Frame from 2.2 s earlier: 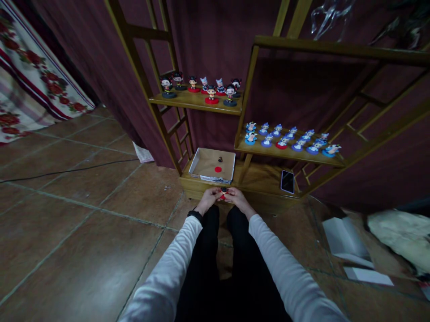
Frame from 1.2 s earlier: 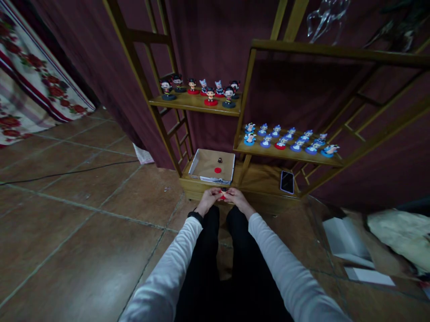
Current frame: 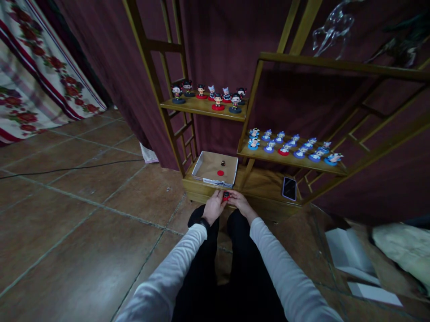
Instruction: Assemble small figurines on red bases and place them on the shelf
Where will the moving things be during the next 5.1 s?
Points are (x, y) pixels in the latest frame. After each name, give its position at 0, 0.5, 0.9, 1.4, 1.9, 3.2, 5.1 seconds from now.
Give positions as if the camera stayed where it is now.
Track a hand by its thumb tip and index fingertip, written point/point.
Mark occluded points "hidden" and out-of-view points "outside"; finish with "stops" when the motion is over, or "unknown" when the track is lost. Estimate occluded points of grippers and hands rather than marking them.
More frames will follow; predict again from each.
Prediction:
small black-haired figurine on red base: (226, 196) (228, 197) (229, 198) (225, 197) (223, 194) (188, 94) (199, 99)
left hand: (226, 202)/(226, 191) (226, 202)/(227, 193) (223, 202)/(228, 193) (225, 202)/(226, 192) (228, 201)/(225, 194) (200, 110)/(193, 103) (205, 106)/(194, 88)

